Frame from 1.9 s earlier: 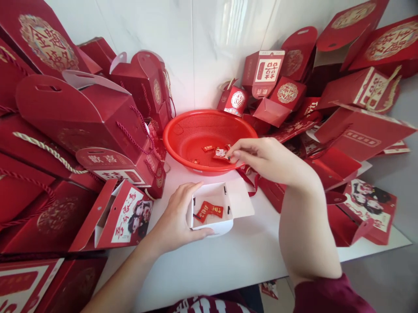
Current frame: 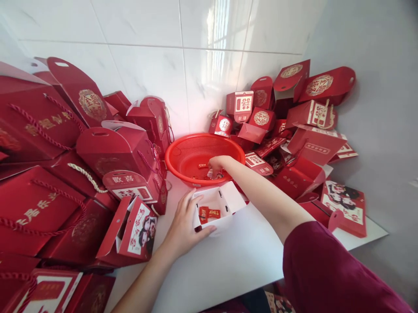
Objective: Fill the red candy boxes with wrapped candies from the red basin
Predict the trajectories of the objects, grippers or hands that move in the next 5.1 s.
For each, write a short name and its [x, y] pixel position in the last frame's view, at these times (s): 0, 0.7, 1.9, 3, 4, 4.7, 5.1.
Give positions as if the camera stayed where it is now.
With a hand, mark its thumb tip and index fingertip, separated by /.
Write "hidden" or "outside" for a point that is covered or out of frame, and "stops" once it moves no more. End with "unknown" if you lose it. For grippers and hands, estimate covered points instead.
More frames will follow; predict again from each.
large red candy packet with cartoon couple: [215, 172] [239, 189] [221, 164] [222, 165] [212, 167] [219, 166] [221, 166]
left hand: [213, 225]/[204, 197] [207, 167]/[199, 155] [208, 167]/[203, 172] [209, 168]/[197, 172] [211, 173]/[208, 176] [214, 169]/[211, 172] [214, 172]/[209, 175]
right hand: [215, 178]/[211, 171] [217, 168]/[218, 165] [212, 169]/[217, 174] [212, 171]/[212, 173] [214, 175]/[219, 179] [212, 163]/[218, 168] [211, 166]/[216, 170]

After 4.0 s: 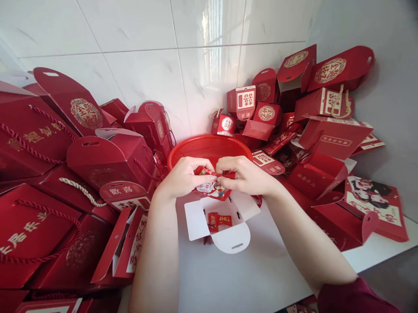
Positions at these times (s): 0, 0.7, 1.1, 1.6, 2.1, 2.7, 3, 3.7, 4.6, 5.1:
large red candy packet with cartoon couple: [212, 184] [218, 180] [218, 182] [219, 178] [220, 182] [218, 174] [218, 176] [227, 180] [226, 153] [213, 149]
left hand: [216, 178]/[213, 181] [219, 172]/[217, 176] [219, 176]/[214, 180] [222, 170]/[213, 176] [224, 169]/[217, 176] [220, 163]/[217, 169] [221, 168]/[218, 171] [210, 159]/[208, 164] [221, 171]/[213, 169] [219, 162]/[216, 156]
right hand: [219, 179]/[226, 183] [217, 166]/[224, 171] [216, 170]/[221, 174] [226, 160]/[228, 164] [225, 164]/[229, 167] [223, 168]/[227, 171] [222, 170]/[227, 172] [233, 172]/[236, 168] [237, 151]/[240, 147] [221, 163]/[221, 165]

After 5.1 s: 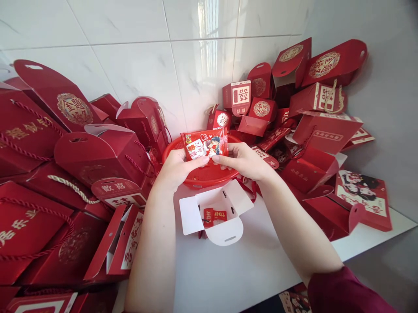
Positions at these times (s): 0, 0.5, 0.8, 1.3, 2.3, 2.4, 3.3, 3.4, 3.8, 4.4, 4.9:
red candy box with double-happiness print and white interior: [216, 212] [216, 212] [216, 212] [216, 212] [216, 212] [220, 213] [222, 232] [218, 226] stops
large red candy packet with cartoon couple: [206, 145] [207, 145] [209, 146] [212, 143] [246, 151] [246, 151] [240, 151] [239, 151] [224, 215] [221, 223] [219, 223]
left hand: [211, 159]/[209, 152] [212, 159]/[211, 154] [212, 163]/[213, 156] [212, 159]/[212, 156] [222, 189]/[224, 187] [222, 211]/[225, 209] [219, 254]/[230, 255] [215, 251]/[227, 249] [213, 249]/[225, 241] [215, 249]/[226, 241] [185, 246]/[173, 220]
right hand: [214, 159]/[214, 161] [212, 161]/[215, 163] [212, 163]/[216, 165] [211, 163]/[213, 165] [246, 155]/[243, 140] [246, 154]/[244, 144] [242, 152]/[243, 145] [240, 153]/[239, 141] [219, 204]/[212, 203] [218, 200]/[214, 205] [235, 171]/[230, 177]

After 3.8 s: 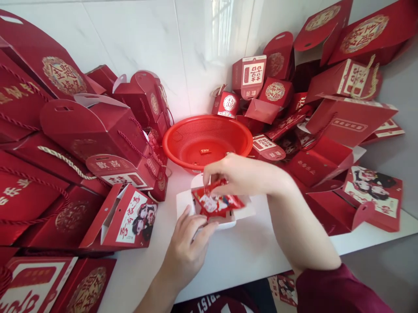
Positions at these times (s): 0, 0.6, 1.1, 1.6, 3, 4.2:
red candy box with double-happiness print and white interior: [214, 209] [214, 211] [213, 209] [214, 211] [209, 221] [181, 224]
large red candy packet with cartoon couple: [217, 201] [214, 208] [212, 208] [212, 208] hidden hidden
left hand: [205, 231]/[217, 226] [206, 232]/[218, 225] [177, 226]/[166, 201] [205, 232]/[192, 199] [191, 226]/[198, 207] [168, 222]/[166, 196]
right hand: [214, 189]/[207, 188] [213, 186]/[209, 190] [234, 158]/[229, 164] [221, 172]/[217, 176] [212, 208]/[211, 203] [195, 227]/[169, 187]

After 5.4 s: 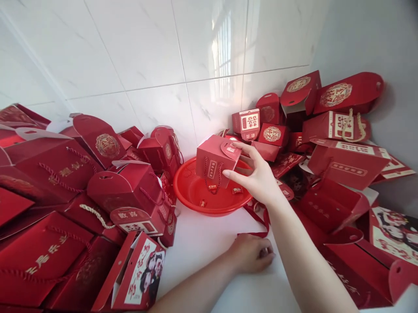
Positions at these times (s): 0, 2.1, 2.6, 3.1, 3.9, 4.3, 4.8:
red candy box with double-happiness print and white interior: [217, 161] [149, 127] stops
dark red candy box with gold lettering and cord handles: [362, 268] [362, 268] [362, 268] [259, 273] [235, 271] [233, 270] [233, 267]
right hand: [226, 172]/[233, 144] [284, 246]/[269, 213] outside [282, 237]/[276, 238] [241, 244]/[255, 255] [238, 245]/[252, 256] [237, 256]/[236, 255]

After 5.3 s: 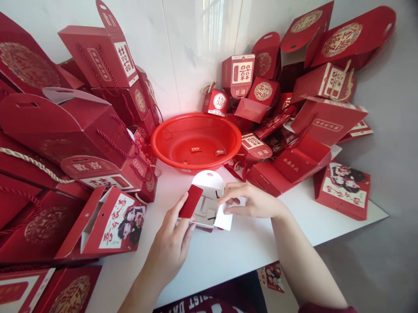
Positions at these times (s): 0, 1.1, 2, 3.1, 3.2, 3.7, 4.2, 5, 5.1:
dark red candy box with gold lettering and cord handles: [205, 205] [208, 215] [212, 192] [210, 191] [211, 191] [208, 193] [209, 197] stops
small orange-red candy packet with gold lettering: [196, 149] [196, 149] [196, 149] [196, 149] [196, 149] [184, 158] [201, 141] [204, 134] [205, 134]
left hand: [191, 226]/[198, 213] [212, 231]/[198, 190] [216, 210]/[202, 180] [214, 211]/[201, 180] [214, 211]/[201, 180] [209, 213]/[202, 180] [192, 155]/[189, 159] [197, 120]/[194, 137] [198, 119]/[195, 138]
right hand: [228, 214]/[219, 208] [221, 193]/[209, 192] [203, 157]/[206, 156] [189, 168]/[185, 167] [188, 168]/[184, 169] [186, 158]/[181, 160] [199, 142]/[205, 130] [199, 130]/[196, 138] [200, 130]/[195, 138]

